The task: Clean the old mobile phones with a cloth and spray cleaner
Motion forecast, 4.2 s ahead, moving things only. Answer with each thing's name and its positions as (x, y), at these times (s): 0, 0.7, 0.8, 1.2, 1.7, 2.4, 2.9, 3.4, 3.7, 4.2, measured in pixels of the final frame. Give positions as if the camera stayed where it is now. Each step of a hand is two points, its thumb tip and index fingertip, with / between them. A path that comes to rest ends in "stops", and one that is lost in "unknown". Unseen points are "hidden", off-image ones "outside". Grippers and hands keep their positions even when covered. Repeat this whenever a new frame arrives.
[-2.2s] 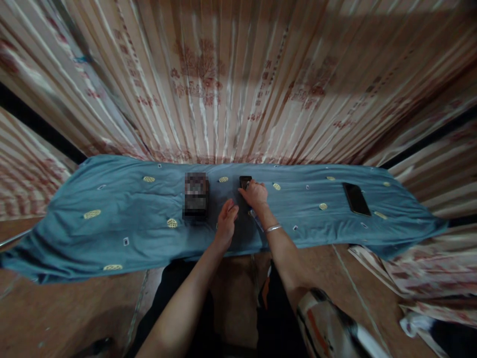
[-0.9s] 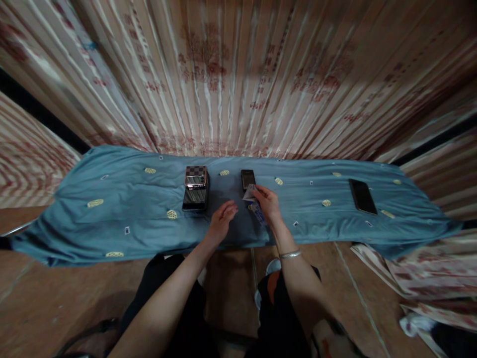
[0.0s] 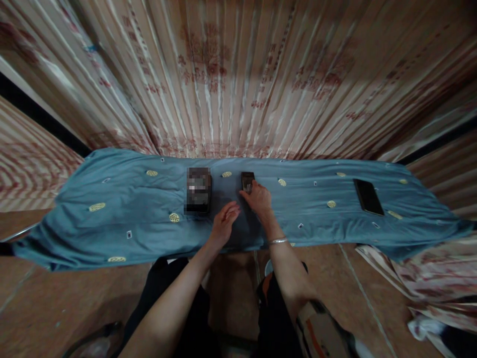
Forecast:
small grey cleaning cloth: (249, 188) (244, 205) (245, 206) (238, 213) (233, 222) (227, 205) (226, 204) (224, 203) (227, 205) (230, 208)
clear spray bottle with blue cap: hidden hidden hidden (258, 207) (258, 211) (241, 215) (241, 215) (256, 220) (253, 220) (244, 217)
left hand: (240, 211)/(237, 204) (241, 203)/(241, 205) (241, 204)/(241, 204) (237, 205)/(235, 210) (235, 209)/(232, 213) (229, 213)/(229, 206) (227, 211)/(227, 204) (224, 208)/(222, 202) (227, 210)/(225, 204) (233, 215)/(237, 207)
right hand: (242, 191)/(252, 183) (245, 201)/(242, 195) (245, 202)/(241, 196) (253, 211)/(256, 204) (255, 209)/(246, 209) (239, 221)/(235, 203) (236, 224)/(235, 197) (253, 211)/(242, 192) (244, 214)/(238, 194) (237, 219)/(232, 203)

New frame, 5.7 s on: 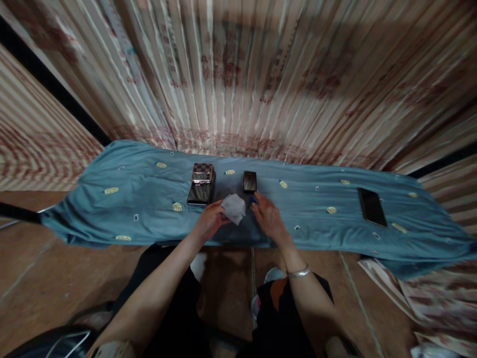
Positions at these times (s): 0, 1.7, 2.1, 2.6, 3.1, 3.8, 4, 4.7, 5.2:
small grey cleaning cloth: (234, 208) (240, 205) (248, 195) (255, 194) (247, 187) (233, 191) (233, 193) (225, 197) (220, 200)
checkered phone with rose-gold trim: (203, 174) (201, 173) (220, 176) (240, 200) (234, 205) (231, 199) (231, 203) (225, 207) (227, 199)
left hand: (228, 211)/(229, 205) (210, 181)/(190, 160) (229, 184)/(206, 164) (233, 198)/(223, 184) (234, 205)/(235, 200) (220, 186)/(234, 189) (222, 187)/(237, 189) (216, 187)/(234, 193) (210, 184)/(227, 193)
right hand: (251, 205)/(250, 194) (247, 196)/(244, 201) (255, 191)/(249, 193) (255, 193)/(248, 194) (247, 194)/(239, 197) (238, 204)/(234, 187) (225, 216)/(231, 190) (217, 223)/(222, 196) (211, 230)/(218, 200)

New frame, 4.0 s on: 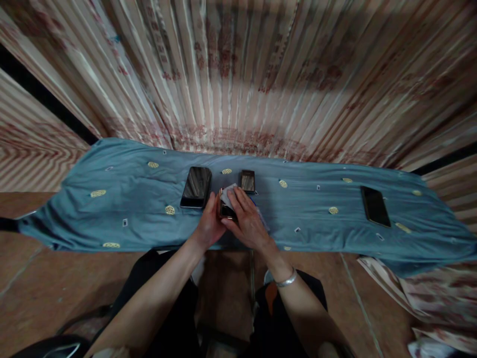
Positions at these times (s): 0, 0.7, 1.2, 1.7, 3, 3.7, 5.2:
small grey cleaning cloth: (229, 195) (221, 199) (215, 203) (224, 196) (225, 202) (218, 205) (232, 203)
checkered phone with rose-gold trim: (227, 206) (221, 210) (222, 202) (223, 209) (218, 199) (222, 201) (227, 210)
left hand: (217, 189)/(233, 190) (211, 189)/(230, 194) (204, 185)/(222, 195) (210, 189)/(231, 190) (194, 184)/(216, 185) (205, 191)/(225, 190) (217, 193)/(235, 191)
right hand: (221, 220)/(227, 191) (212, 228)/(217, 198) (206, 236)/(212, 203) (214, 225)/(223, 195) (220, 222)/(222, 202) (212, 230)/(215, 202) (229, 213)/(230, 191)

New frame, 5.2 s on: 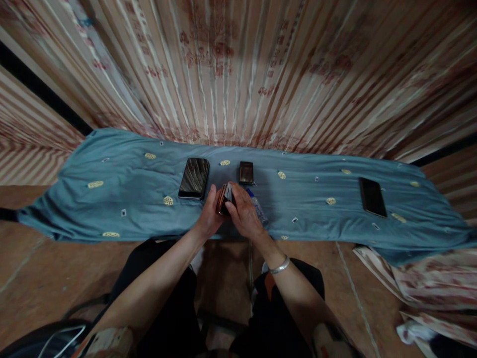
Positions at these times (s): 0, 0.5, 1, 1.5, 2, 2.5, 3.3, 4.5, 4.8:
small grey cleaning cloth: (230, 193) (230, 190) (228, 195) (227, 199) (219, 202) (224, 202) (225, 196) (241, 193) (241, 194)
checkered phone with rose-gold trim: (225, 200) (224, 196) (219, 190) (220, 191) (224, 192) (221, 190) (224, 201) (230, 194) (228, 194)
left hand: (215, 183)/(233, 182) (210, 182)/(227, 184) (206, 180)/(220, 180) (205, 181)/(221, 181) (210, 185)/(224, 191) (205, 177)/(224, 182) (215, 184)/(232, 185) (218, 179)/(231, 183) (218, 178)/(226, 183)
right hand: (227, 203)/(228, 182) (231, 200)/(229, 183) (231, 205)/(225, 190) (230, 205)/(224, 195) (222, 207)/(218, 198) (225, 204)/(220, 195) (230, 201)/(225, 186) (239, 196)/(232, 187) (237, 197)/(232, 189)

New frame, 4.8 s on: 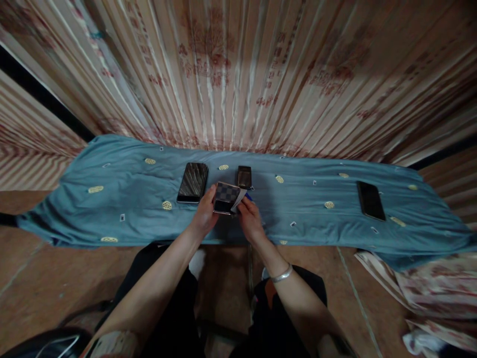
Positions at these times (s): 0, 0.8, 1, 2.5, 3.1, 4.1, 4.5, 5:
small grey cleaning cloth: (239, 199) (242, 197) (241, 196) (223, 198) (216, 201) (227, 194) (217, 201) (215, 202)
checkered phone with rose-gold trim: (227, 199) (227, 197) (227, 197) (218, 204) (219, 198) (219, 201) (209, 194) (218, 197)
right hand: (235, 201)/(230, 194) (238, 200)/(232, 195) (238, 199)/(230, 196) (227, 209)/(223, 184) (224, 213)/(217, 191) (233, 205)/(226, 186) (226, 213)/(215, 195) (222, 214)/(211, 197)

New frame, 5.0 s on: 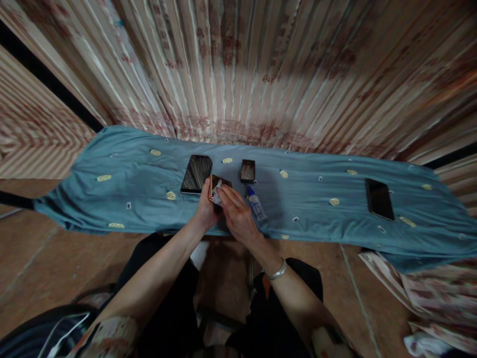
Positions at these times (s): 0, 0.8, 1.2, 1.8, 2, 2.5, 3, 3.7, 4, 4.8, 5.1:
small grey cleaning cloth: (217, 193) (215, 192) (217, 191) (206, 192) (205, 190) (215, 191) (208, 195) (213, 189) (218, 186) (209, 196) (213, 189)
checkered phone with rose-gold trim: (220, 189) (223, 188) (213, 185) (216, 188) (217, 186) (210, 185) (213, 193) (218, 198) (216, 192) (212, 196) (213, 199)
left hand: (211, 179)/(221, 184) (214, 180)/(220, 178) (204, 177)/(216, 179) (211, 183)/(213, 183) (210, 180)/(213, 177) (201, 176)/(214, 180) (209, 183)/(214, 183) (212, 186)/(220, 183) (204, 179)/(217, 179) (208, 183)/(215, 182) (209, 183)/(217, 182)
right hand: (223, 205)/(213, 188) (217, 205)/(214, 186) (219, 203)/(216, 185) (210, 203)/(206, 186) (208, 203)/(207, 184) (216, 203)/(211, 185) (212, 202)/(206, 183) (217, 199)/(208, 181) (222, 194)/(215, 178) (211, 206)/(206, 184) (217, 199)/(213, 179)

